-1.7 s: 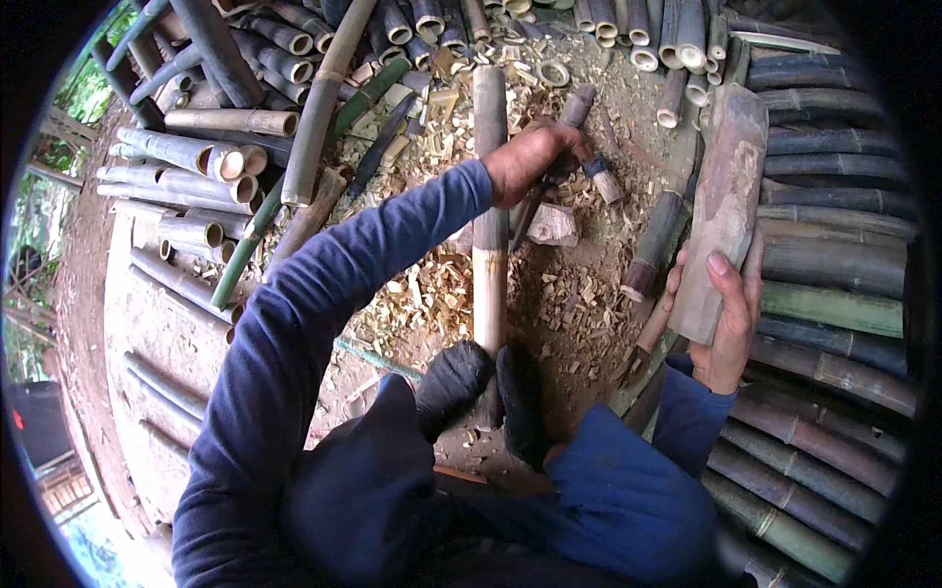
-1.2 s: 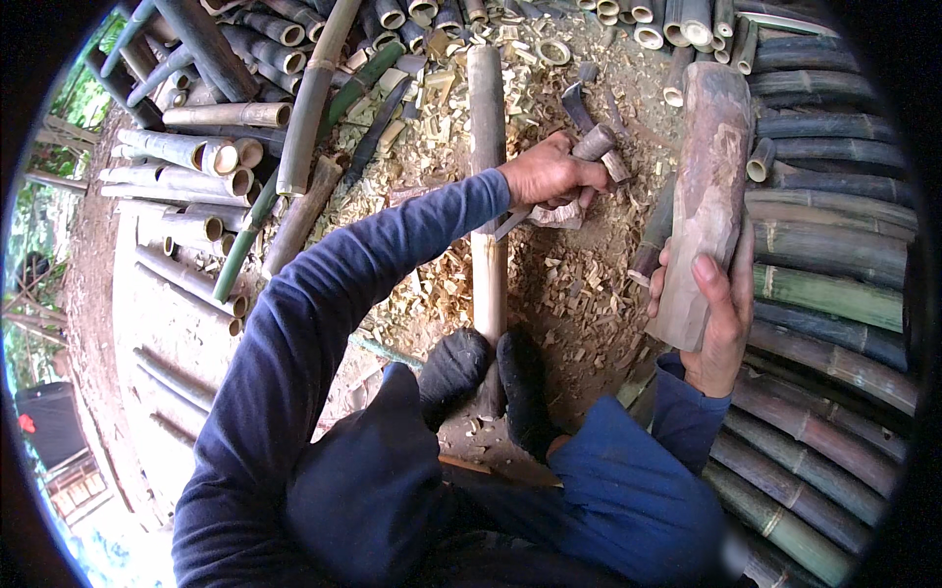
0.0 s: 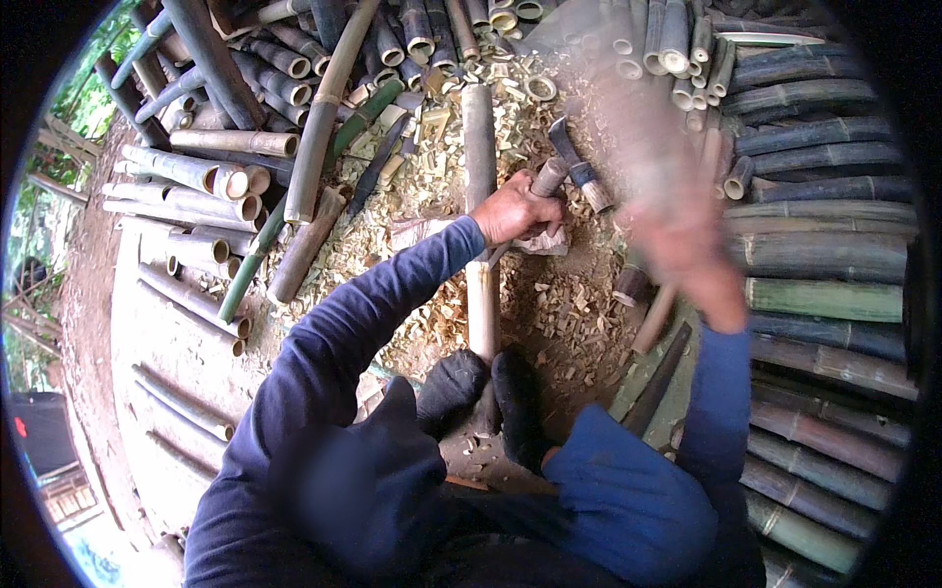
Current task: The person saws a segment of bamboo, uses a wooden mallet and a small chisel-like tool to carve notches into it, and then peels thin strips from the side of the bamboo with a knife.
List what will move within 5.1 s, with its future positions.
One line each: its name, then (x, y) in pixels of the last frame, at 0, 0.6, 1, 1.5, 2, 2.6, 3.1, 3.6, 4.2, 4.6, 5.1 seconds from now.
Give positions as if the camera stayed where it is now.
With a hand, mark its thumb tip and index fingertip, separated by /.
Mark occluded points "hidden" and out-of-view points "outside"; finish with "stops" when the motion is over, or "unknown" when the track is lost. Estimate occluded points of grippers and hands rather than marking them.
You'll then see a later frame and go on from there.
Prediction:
wooden mallet: (645, 147) (578, 137) (713, 138) (682, 191) (673, 196) (666, 195) (560, 188) (570, 198) (565, 194) (611, 218) (602, 234)
wood-handled chisel: (528, 206) (520, 209) (522, 212) (521, 256) (522, 260) (520, 263) (508, 271) (517, 260) (520, 339) (541, 370) (495, 207)
left hand: (546, 222)/(547, 227) (550, 206)/(549, 212) (550, 196)/(539, 202) (555, 254)/(555, 264) (561, 263)/(564, 262) (557, 270)/(555, 275) (537, 282)/(536, 279) (546, 266)/(545, 262) (520, 360)/(524, 347) (540, 397)/(547, 390) (547, 196)/(536, 204)
right hand: (661, 203)/(694, 139) (604, 200)/(616, 96) (714, 181)/(733, 116) (678, 248)/(709, 183) (667, 253)/(698, 186) (667, 253)/(705, 182) (587, 261)/(592, 158) (588, 269)/(606, 163) (569, 249)/(602, 175) (601, 255)/(640, 215) (596, 267)/(627, 226)

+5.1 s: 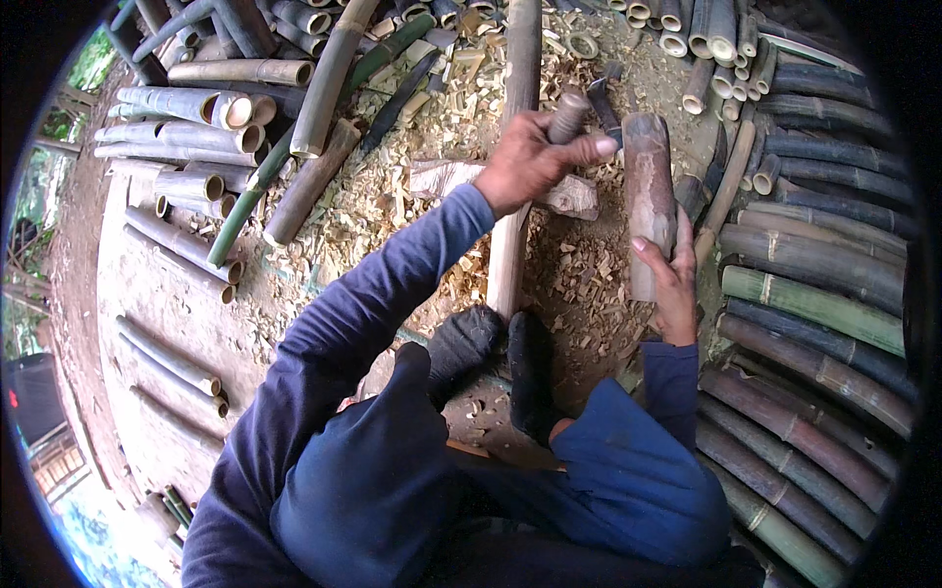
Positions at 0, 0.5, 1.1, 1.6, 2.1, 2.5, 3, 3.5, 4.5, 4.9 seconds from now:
wooden mallet: (649, 203) (647, 204) (562, 88) (546, 115) (658, 133) (679, 189) (663, 206) (762, 112) (622, 215) (625, 255)
wood-handled chisel: (548, 154) (549, 171) (527, 167) (512, 190) (479, 203) (463, 233) (430, 232) (491, 211) (439, 238) (443, 236)
left hand: (610, 153)/(592, 159) (612, 174)/(588, 185) (575, 156)/(579, 158) (556, 173)/(551, 183) (496, 178)/(507, 191) (506, 218)/(497, 229) (407, 180)/(422, 202) (532, 181)/(520, 207) (429, 184)/(431, 203) (430, 186)/(426, 204)
right hand: (643, 237)/(673, 200) (641, 239)/(670, 197) (614, 183)/(595, 71) (626, 207)/(597, 72) (677, 217)/(707, 120) (685, 262)/(720, 182) (674, 278)/(707, 194) (736, 170)/(786, 71) (626, 270)/(658, 207) (521, 301)/(543, 306)

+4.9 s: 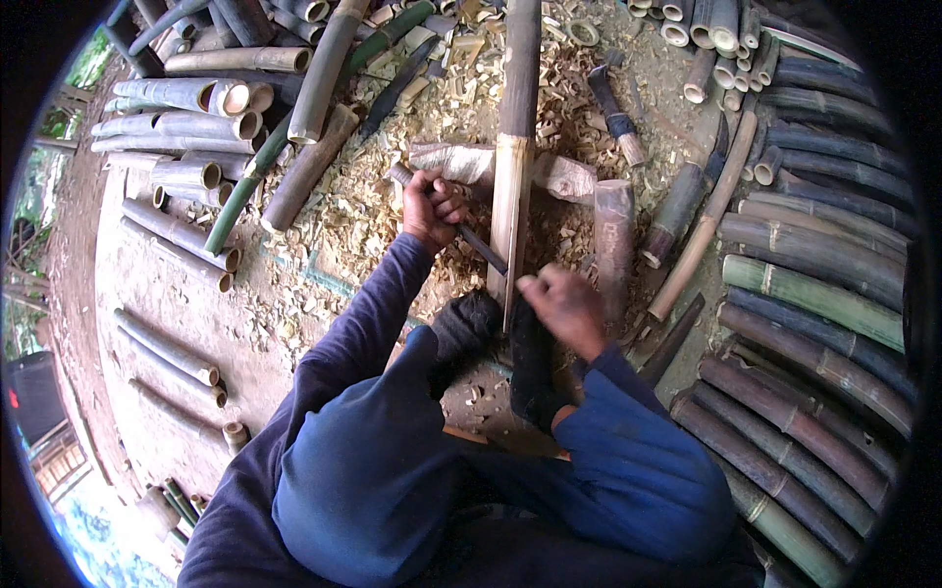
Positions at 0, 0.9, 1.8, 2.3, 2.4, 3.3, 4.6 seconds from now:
wood-handled chisel: (447, 219) (414, 217) (398, 236) (398, 236) (398, 236) (398, 236) hidden
half-shaved bamboo segment: (514, 150) (531, 177) (521, 188) (525, 188) (525, 189) (517, 197) (502, 158)
left hand: (435, 169)/(431, 187) (420, 224)/(396, 187) (515, 260)/(520, 275) (512, 248)/(519, 267) (512, 248)/(520, 265) (526, 243)/(480, 201) (424, 172)/(402, 149)
right hand: (526, 286)/(548, 293) (491, 337)/(518, 332) (492, 380)/(496, 381) (501, 334)/(517, 343) (504, 334)/(518, 345) (540, 282)/(539, 272) (493, 285)/(493, 251)

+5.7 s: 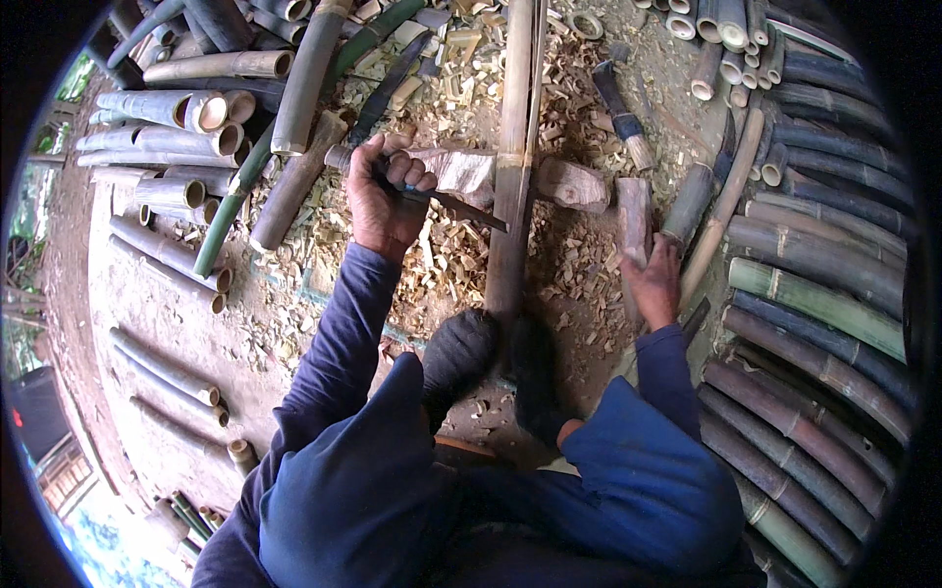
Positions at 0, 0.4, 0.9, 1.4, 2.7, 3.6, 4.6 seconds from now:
wooden mallet: (634, 247) (631, 245) (827, 141) hidden (728, 246) (763, 195) (726, 243)
wood-handled chisel: (415, 187) (423, 186) (504, 155) (509, 154) (435, 243) (537, 334) (598, 211)
left hand: (375, 141)/(401, 142) (397, 138)/(419, 142) (548, 137)/(539, 137) (541, 133)/(550, 129) (423, 186)/(429, 214) (557, 307)/(567, 306) (649, 225)/(635, 234)
right hand: (628, 258)/(660, 232) (622, 257)/(647, 229) (812, 152)/(783, 78) unknown

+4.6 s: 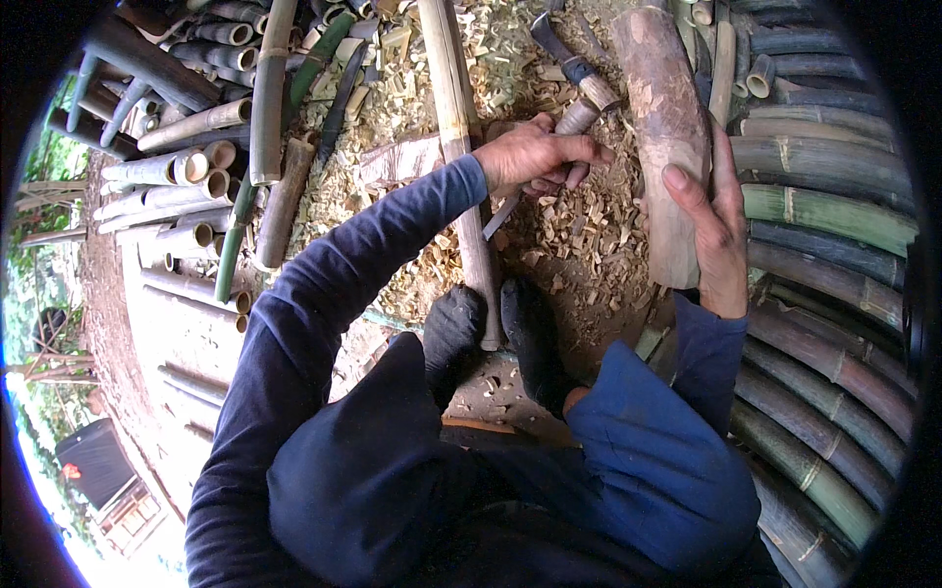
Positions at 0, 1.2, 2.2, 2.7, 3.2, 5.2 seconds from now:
wooden mallet: (668, 144) (726, 135) (681, 141) (635, 127) (654, 85) (576, 264)
wood-handled chisel: (548, 159) (551, 244) (531, 223) (522, 222) (510, 213) hidden
half-shaved bamboo segment: (459, 154) (459, 154) (459, 154) (459, 154) (459, 154) (446, 139)
left hand: (601, 158)/(593, 171) (595, 281)/(597, 258) (593, 218)/(576, 234) (575, 214)/(573, 224) (560, 203)/(558, 218) (494, 98)/(505, 101)
right hand: (674, 168)/(697, 110) (734, 155)/(755, 94) (689, 171)/(717, 99) (659, 200)/(669, 75) (663, 154)/(682, 34) outside

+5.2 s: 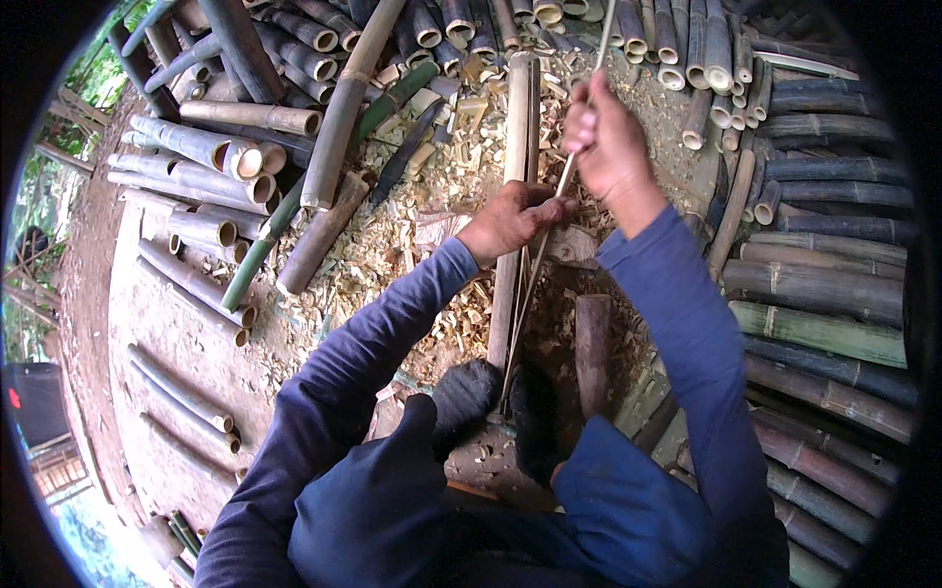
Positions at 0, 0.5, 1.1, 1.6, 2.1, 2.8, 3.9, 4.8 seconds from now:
wooden mallet: (593, 356) (593, 356) (593, 356) (593, 356) (593, 356) (594, 355) (664, 312) (623, 224)
wood-handled chisel: hidden (420, 306) (420, 306) (420, 306) (420, 306) (398, 266) (578, 248) (554, 266)
half-shaved bamboo segment: (514, 228) (525, 294) stops
thin bamboo strip: (562, 184) (714, 187) (775, 295) (217, 118) hidden hidden hidden hidden
left hand: (566, 205)/(568, 206) (520, 120)/(506, 90) (583, 376)/(585, 352) (283, 143)/(275, 127) (509, 336)/(487, 308) (411, 242)/(408, 235) (632, 253)/(629, 245) (586, 277)/(590, 275)

